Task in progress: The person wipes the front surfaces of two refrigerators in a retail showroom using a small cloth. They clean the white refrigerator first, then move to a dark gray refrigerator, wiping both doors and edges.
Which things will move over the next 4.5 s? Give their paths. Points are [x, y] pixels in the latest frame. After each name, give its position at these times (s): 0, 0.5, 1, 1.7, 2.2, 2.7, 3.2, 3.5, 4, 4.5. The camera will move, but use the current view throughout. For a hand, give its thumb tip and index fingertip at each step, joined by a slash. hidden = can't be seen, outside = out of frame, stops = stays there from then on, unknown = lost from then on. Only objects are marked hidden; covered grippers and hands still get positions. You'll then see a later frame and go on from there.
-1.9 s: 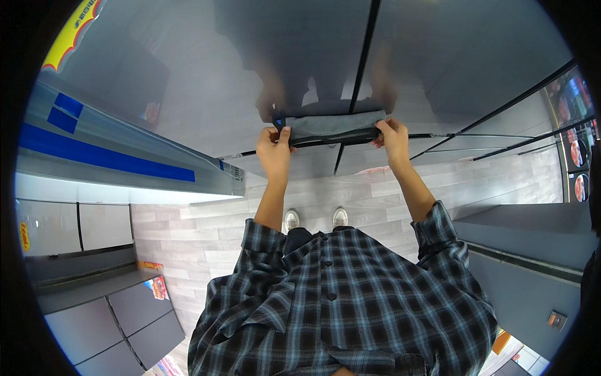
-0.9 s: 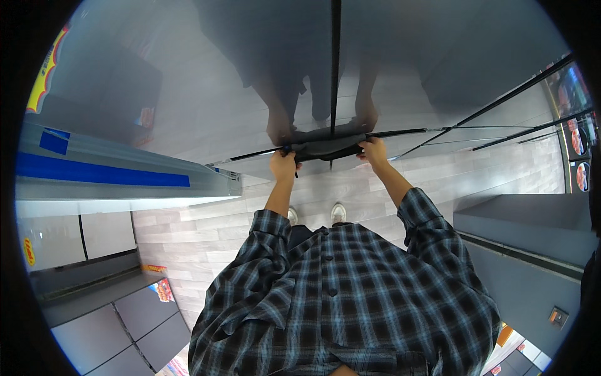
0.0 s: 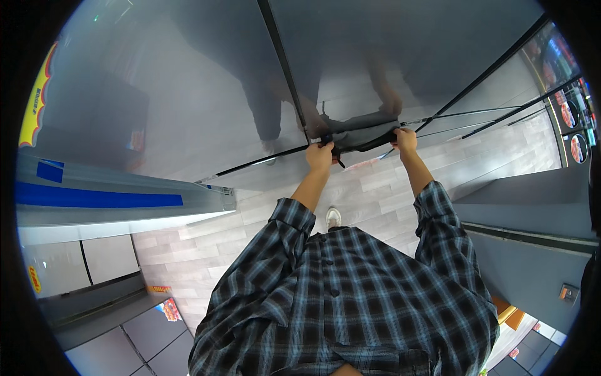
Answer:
gray cleaning cloth with black trim: [362, 138] [369, 122] [384, 28] hidden hidden outside [453, 41] [430, 84] [406, 124] [385, 122]
left hand: [332, 142]/[331, 146] [329, 124]/[326, 130] [302, 24]/[299, 41] unknown
right hand: [395, 130]/[393, 131] [409, 111]/[405, 114] [457, 32]/[452, 43] unknown

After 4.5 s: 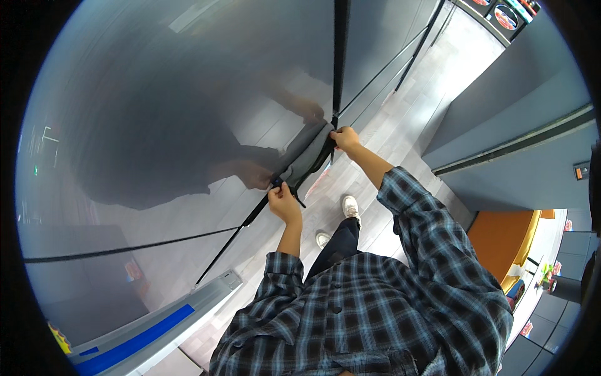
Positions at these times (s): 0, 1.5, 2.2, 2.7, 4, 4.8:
gray cleaning cloth with black trim: [307, 158] [323, 138] [238, 157] [122, 204] [269, 131] [310, 154]
left hand: [284, 183]/[283, 190] [304, 165]/[303, 168] [202, 195]/[209, 202] [104, 254]/[110, 250] [238, 166]/[241, 176] [289, 175]/[291, 175]
right hand: [329, 133]/[334, 137] [344, 109]/[345, 112] [275, 97]/[288, 98] [129, 123]/[158, 112] [299, 83]/[308, 89] [326, 130]/[327, 129]

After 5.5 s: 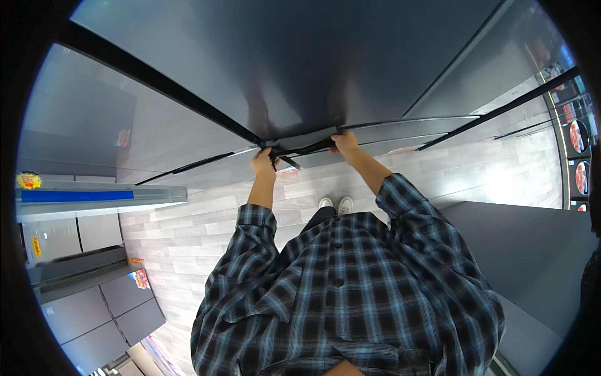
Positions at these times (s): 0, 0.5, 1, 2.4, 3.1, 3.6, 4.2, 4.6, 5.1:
gray cleaning cloth with black trim: [303, 143] [302, 143] [362, 135] [517, 59] [547, 54] [547, 67] [518, 93] [491, 113] [468, 122]
left hand: [269, 147]/[270, 146] [267, 146]/[268, 147] [330, 136]/[328, 137] [487, 35]/[477, 50] [541, 37]/[529, 39] [546, 62]/[536, 62] [513, 88]/[502, 88] [486, 108]/[478, 111] [458, 119]/[451, 125]
right hand: [331, 135]/[331, 133] [330, 135]/[330, 133] [389, 128]/[387, 128] [543, 68]/[541, 71] unknown

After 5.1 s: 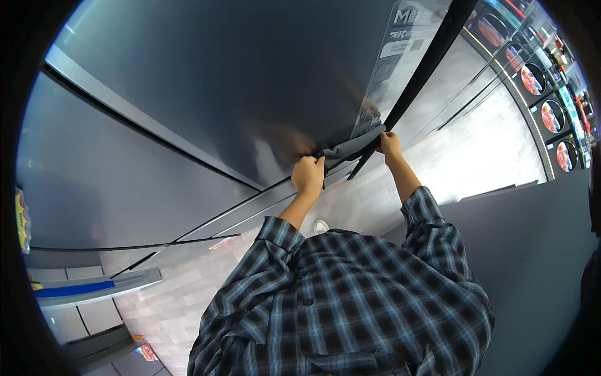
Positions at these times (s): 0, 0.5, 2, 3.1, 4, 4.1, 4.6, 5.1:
gray cleaning cloth with black trim: [353, 147] [341, 158] [220, 224] [213, 230] [317, 176] [328, 171] [354, 156] [340, 164]
left hand: [323, 158]/[318, 168] [315, 168]/[312, 177] [197, 235]/[199, 237] [198, 237]/[201, 236] [286, 193]/[287, 193] [297, 187]/[297, 188] [331, 170]/[331, 173] [318, 183]/[320, 185]
right hand: [381, 131]/[379, 135] [367, 140]/[367, 144] [239, 203]/[242, 209] [232, 215]/[237, 219] [344, 155]/[346, 164] [356, 150]/[358, 159] [384, 141]/[381, 146] [370, 147]/[371, 155]

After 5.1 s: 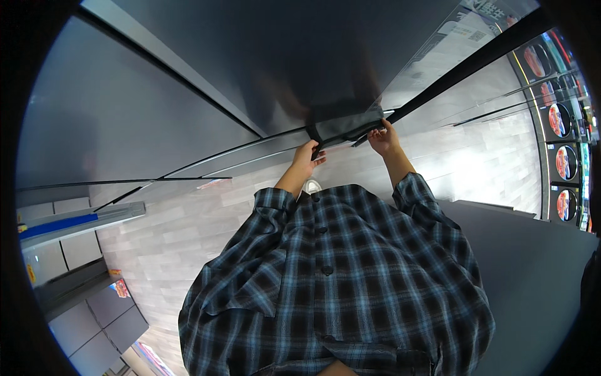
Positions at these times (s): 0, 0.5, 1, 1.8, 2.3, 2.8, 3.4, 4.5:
gray cleaning cloth with black trim: [346, 127] [333, 131] [329, 135] [336, 133] [335, 135] [387, 133] [429, 117] hidden
left hand: [317, 141]/[319, 143] [307, 145]/[306, 146] [304, 150]/[304, 151] [309, 146]/[308, 146] [312, 142]/[313, 147] [368, 141]/[364, 144] [413, 114]/[412, 117] unknown
right hand: [383, 118]/[381, 126] [368, 120]/[367, 128] [366, 123]/[366, 133] [373, 125]/[371, 131] [366, 127]/[366, 131] [411, 130]/[409, 132] [448, 112]/[444, 114] unknown

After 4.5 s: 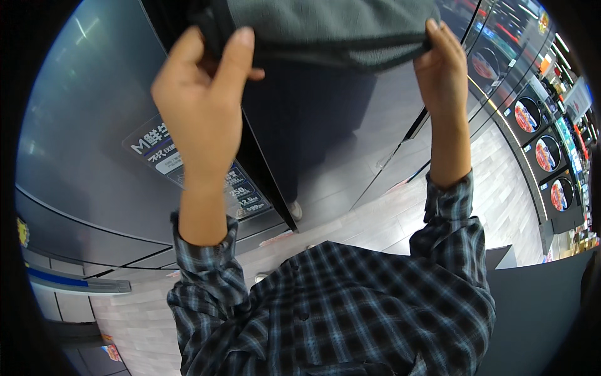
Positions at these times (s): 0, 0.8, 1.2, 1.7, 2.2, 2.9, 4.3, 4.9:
gray cleaning cloth with black trim: [329, 30] [404, 48] [393, 118] [372, 168] [340, 196] [334, 191] [334, 124] [331, 168]
left hand: [250, 36]/[245, 20] [378, 52]/[357, 67] [363, 126]/[352, 141] [349, 177]/[346, 189] [316, 201]/[312, 209] [304, 195]/[305, 205] [276, 129]/[279, 128] [293, 177]/[296, 189]
right hand: [437, 26]/[424, 21] [453, 41]/[447, 44] [429, 101]/[426, 109] [396, 155]/[398, 164] [361, 182]/[364, 188] [364, 171]/[364, 177] [399, 107]/[389, 104] [370, 150]/[368, 155]

